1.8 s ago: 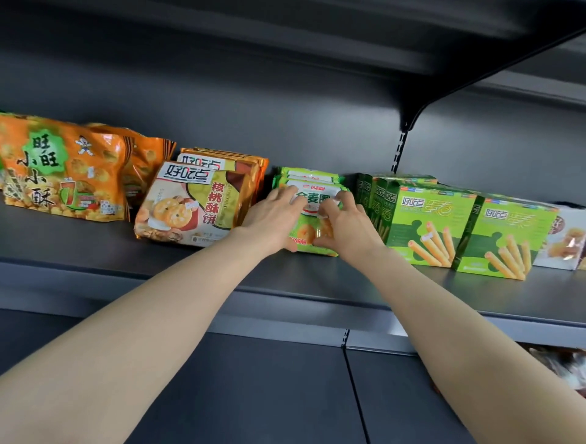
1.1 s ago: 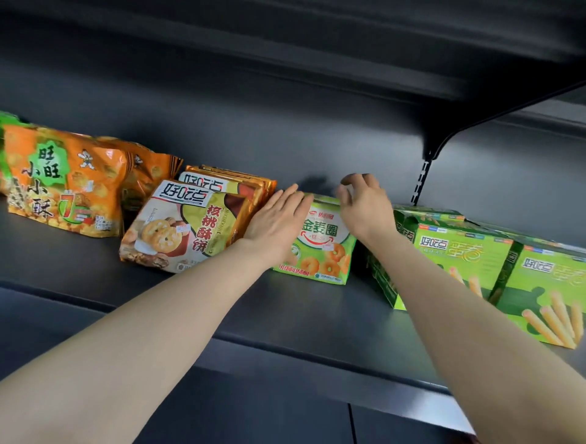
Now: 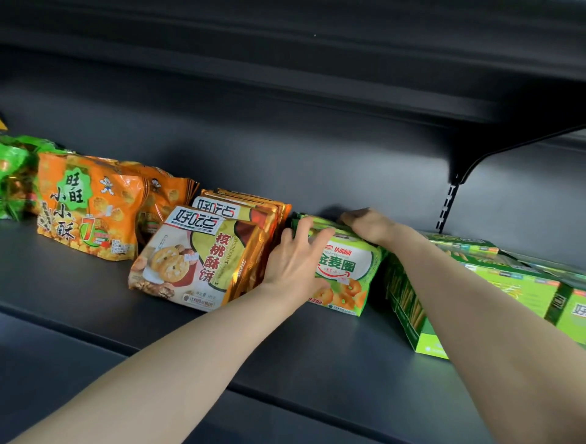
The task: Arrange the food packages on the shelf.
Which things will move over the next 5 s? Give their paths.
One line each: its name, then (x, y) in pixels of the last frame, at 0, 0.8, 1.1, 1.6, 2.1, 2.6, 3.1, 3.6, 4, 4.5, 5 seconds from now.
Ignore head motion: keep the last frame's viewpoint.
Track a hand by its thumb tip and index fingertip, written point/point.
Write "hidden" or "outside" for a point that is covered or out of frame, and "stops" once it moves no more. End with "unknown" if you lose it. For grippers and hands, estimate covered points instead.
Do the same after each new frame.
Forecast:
walnut cookie packs: (197, 254) (197, 254) (197, 254) (206, 249) (223, 244) (226, 242) (227, 244) (222, 240) (224, 239) (212, 239) (213, 235)
left hand: (330, 285)/(329, 227) (311, 283)/(314, 219) (281, 279)/(287, 213) (158, 282)/(166, 215) (186, 273)/(198, 203) (198, 271)/(205, 195) (205, 251)/(209, 202) (208, 250)/(186, 184) (205, 265)/(198, 190) (182, 258)/(188, 192) outside/(5, 203)
right hand: (340, 213)/(341, 222) (354, 282)/(341, 222) (317, 269)/(329, 211) (195, 291)/(208, 226) (234, 288)/(215, 230) (223, 282)/(226, 232) (218, 247)/(257, 193) (225, 251)/(248, 195) (233, 279)/(233, 208) (230, 268)/(228, 201) (98, 260)/(77, 191)

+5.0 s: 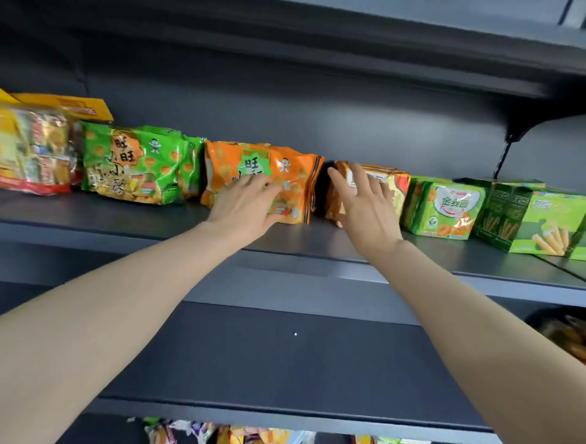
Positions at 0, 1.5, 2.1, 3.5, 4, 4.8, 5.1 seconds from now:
left hand: (282, 214)/(278, 185) (242, 207)/(227, 140) (247, 205)/(248, 154) (252, 209)/(259, 148) (208, 196)/(214, 153) (39, 184)/(49, 149) (63, 179)/(69, 133)
right hand: (349, 217)/(337, 172) (272, 196)/(285, 146) (260, 191)/(273, 145) (274, 206)/(277, 160) (247, 202)/(251, 155) (125, 195)/(107, 161) (136, 197)/(115, 158)

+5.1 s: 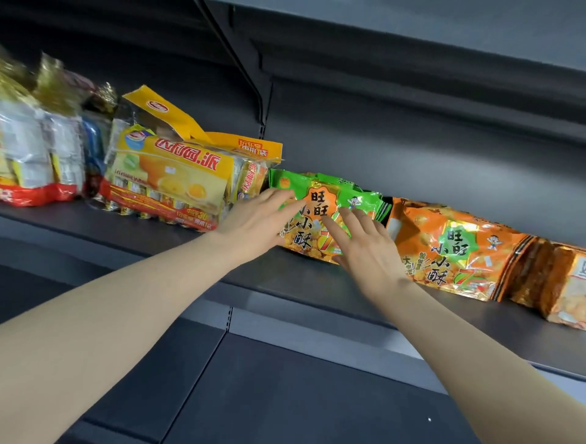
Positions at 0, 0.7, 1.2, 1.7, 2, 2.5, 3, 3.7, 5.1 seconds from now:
wide yellow pie pack with card handle: (176, 176) (176, 176) (176, 176) (176, 176) (176, 176) (176, 176) (176, 176) (176, 176) (199, 180)
left hand: (283, 238)/(302, 192) (290, 230)/(311, 188) (288, 224)/(317, 167) (297, 238)/(321, 202) (296, 236)/(320, 209) (275, 239)/(285, 217) (90, 287)/(119, 249) (90, 216)/(111, 188) (153, 199)/(170, 141)
right hand: (342, 262)/(333, 219) (331, 241)/(330, 189) (338, 235)/(347, 181) (334, 256)/(330, 207) (336, 247)/(330, 209) (346, 264)/(341, 239) (255, 291)/(242, 272) (226, 228)/(206, 206) (213, 212)/(199, 161)

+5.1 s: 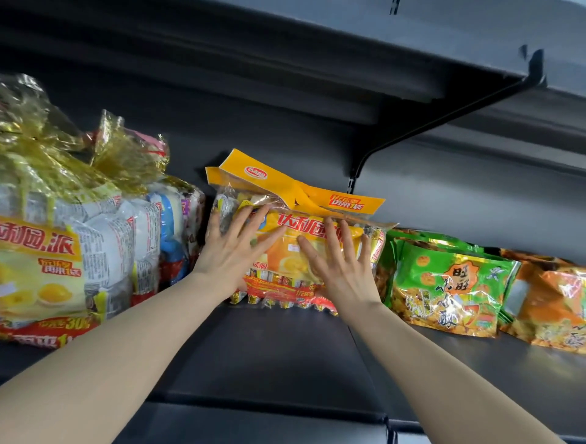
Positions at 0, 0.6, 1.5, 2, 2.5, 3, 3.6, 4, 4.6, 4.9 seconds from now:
left hand: (246, 285)/(282, 217) (240, 299)/(272, 213) (251, 286)/(260, 217) (255, 272)/(264, 208) (261, 269)/(270, 205) (266, 259)/(269, 209) (254, 262)/(268, 218) (245, 283)/(285, 232) (250, 285)/(282, 227) (250, 315)/(270, 268)
right hand: (322, 294)/(307, 235) (297, 291)/(291, 223) (279, 199)/(284, 197) (280, 195)/(282, 200) (307, 201)/(304, 202) (303, 199)/(309, 196) (312, 208)/(311, 189) (306, 253)/(303, 218) (342, 294)/(323, 247) (348, 305)/(334, 264)

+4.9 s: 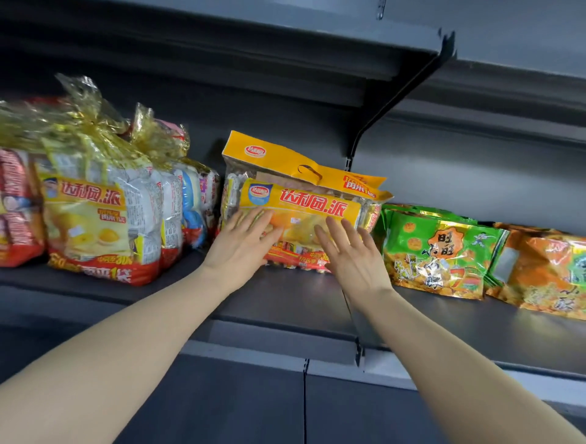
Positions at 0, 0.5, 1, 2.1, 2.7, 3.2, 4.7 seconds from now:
yellow pie bag with tied top: (99, 211) (99, 211) (99, 211) (105, 209) (126, 203) (128, 205) (157, 208)
red pie bag with tied top: (16, 203) (16, 203) (16, 203) (16, 203) (16, 203) (16, 203) (36, 195)
left hand: (255, 269)/(271, 231) (224, 277)/(233, 232) (12, 279)/(26, 223) (79, 231)/(66, 175) (83, 219)/(92, 182) (115, 250)/(98, 176) outside
right hand: (339, 264)/(326, 228) (305, 264)/(291, 230) (138, 268)/(106, 229) (126, 247)/(103, 184) (150, 231)/(118, 182) (145, 216)/(135, 171) (36, 239)/outside

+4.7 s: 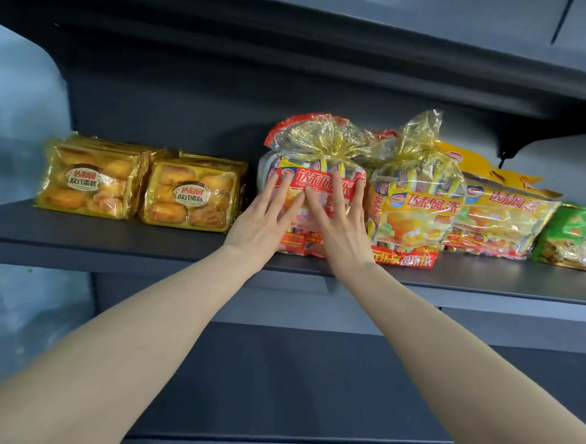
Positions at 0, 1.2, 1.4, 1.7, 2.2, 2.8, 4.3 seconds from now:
yellow pie bag with tied top: (412, 211) (412, 211) (412, 211) (399, 210) (394, 211) (401, 207) (350, 201)
red pie bag with tied top: (311, 201) (300, 203) (309, 205) (316, 204) (314, 203) (314, 202) (328, 203)
left hand: (283, 237)/(297, 186) (311, 198)/(269, 160) (318, 199)/(274, 139) (342, 215)/(368, 154) (355, 221)/(354, 154) (326, 239)/(363, 168) (145, 211)/(155, 167)
right hand: (325, 240)/(313, 184) (309, 190)/(332, 131) (331, 175)/(355, 132) (422, 197)/(470, 160) (406, 212)/(455, 176) (374, 238)/(392, 175) (202, 222)/(189, 184)

